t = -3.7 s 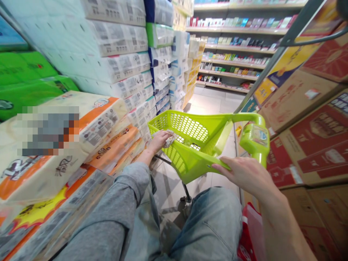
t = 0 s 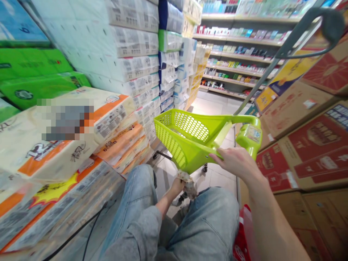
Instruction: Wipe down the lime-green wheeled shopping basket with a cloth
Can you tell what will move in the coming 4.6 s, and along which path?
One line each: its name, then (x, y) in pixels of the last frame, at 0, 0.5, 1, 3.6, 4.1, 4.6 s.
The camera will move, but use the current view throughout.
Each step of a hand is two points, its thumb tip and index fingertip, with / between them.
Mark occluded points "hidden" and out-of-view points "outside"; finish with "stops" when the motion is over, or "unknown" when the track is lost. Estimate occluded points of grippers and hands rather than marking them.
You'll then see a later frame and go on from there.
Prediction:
beige patterned cleaning cloth: hidden (175, 153) (177, 154) (165, 153) (165, 152) (161, 152)
right hand: (212, 155)/(222, 158) (219, 156)/(229, 157) (219, 155)/(225, 151) (208, 150)/(214, 152) stops

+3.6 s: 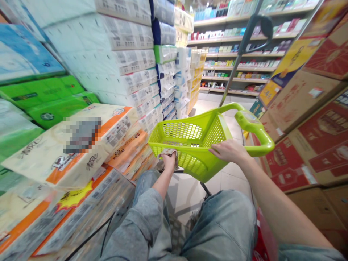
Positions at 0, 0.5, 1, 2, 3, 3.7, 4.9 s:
lime-green wheeled shopping basket: (197, 144) (197, 144) (197, 144) (201, 143) (203, 143) stops
beige patterned cleaning cloth: (170, 157) (170, 156) (166, 156) (169, 161) (160, 154) (160, 166) (167, 167)
left hand: (175, 152)/(169, 149) (173, 151)/(171, 149) (166, 150)/(165, 150) (169, 159)/(169, 160) (162, 156)/(165, 155) (169, 157)/(169, 158) (163, 156)/(163, 155)
right hand: (210, 149)/(217, 152) (211, 149)/(217, 151) (211, 149)/(217, 151) (193, 149)/(202, 153) (199, 149)/(207, 154) (204, 149)/(212, 154) (200, 150)/(207, 156)

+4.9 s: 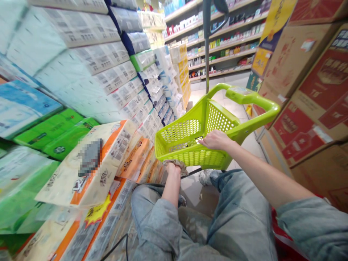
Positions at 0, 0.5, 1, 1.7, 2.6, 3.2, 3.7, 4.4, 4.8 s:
beige patterned cleaning cloth: (175, 165) (176, 166) (177, 166) (160, 164) (167, 168) (183, 165) (163, 164) (177, 170) (171, 165)
right hand: (199, 141)/(208, 144) (199, 143)/(209, 146) (199, 142)/(209, 146) (199, 142)/(209, 146) (201, 141)/(211, 144) (193, 145)/(201, 148) (194, 146)/(202, 149) (195, 147)/(204, 149) (191, 147)/(199, 150)

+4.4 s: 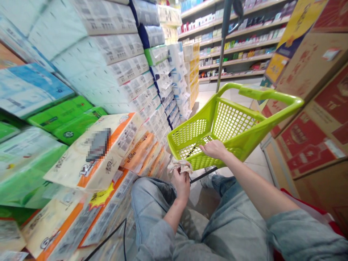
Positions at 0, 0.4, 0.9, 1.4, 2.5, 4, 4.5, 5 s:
beige patterned cleaning cloth: (179, 167) (174, 162) (178, 173) (168, 166) (174, 152) (185, 156) (179, 161) (183, 169)
left hand: (186, 172)/(188, 169) (177, 168)/(176, 164) (181, 174)/(181, 172) (170, 165)/(168, 162) (174, 155)/(174, 152) (187, 160)/(186, 159) (182, 159)/(182, 158) (194, 172)/(194, 171)
right hand: (200, 146)/(208, 150) (196, 146)/(204, 151) (193, 148)/(201, 152) (193, 148)/(197, 150) (199, 148)/(205, 153) (197, 156)/(205, 160) (193, 157)/(202, 162) (196, 159)/(205, 163)

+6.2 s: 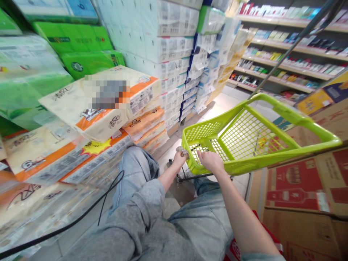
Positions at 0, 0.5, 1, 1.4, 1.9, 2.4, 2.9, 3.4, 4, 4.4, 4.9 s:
lime-green wheeled shopping basket: (229, 141) (229, 141) (229, 142) (229, 141) (229, 141) (224, 137) (214, 134) (210, 132) (211, 133) (209, 133) (208, 135)
beige patterned cleaning cloth: (182, 152) (177, 148) (178, 139) (178, 131) (180, 132) (178, 136) (169, 140) (166, 139) (168, 144) hidden hidden
left hand: (188, 154)/(188, 154) (182, 147)/(182, 146) unknown
right hand: (198, 151)/(203, 160) (196, 153)/(201, 161) (191, 155)/(198, 162) (186, 161)/(194, 164) (187, 163)/(194, 165) (195, 167)/(200, 166) (187, 163)/(192, 165) (188, 165)/(194, 168) (192, 167)/(199, 169) (195, 166)/(201, 168) (191, 172)/(198, 171)

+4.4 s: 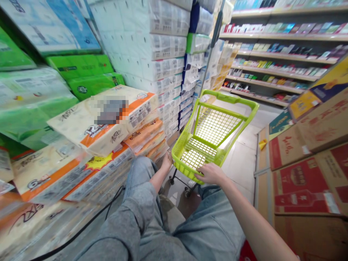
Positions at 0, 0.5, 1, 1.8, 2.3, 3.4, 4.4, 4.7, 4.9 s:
lime-green wheeled shopping basket: (207, 140) (206, 142) (204, 142) (205, 141) (207, 141) (212, 140) (216, 140) stops
beige patterned cleaning cloth: hidden hidden hidden (167, 153) hidden hidden (180, 166) (174, 152) (179, 147)
right hand: (195, 174)/(202, 176) (192, 180)/(200, 179) (190, 179)/(199, 179) (190, 177)/(201, 178) (193, 177)/(203, 179) (193, 172)/(203, 176) (195, 171)/(205, 176) stops

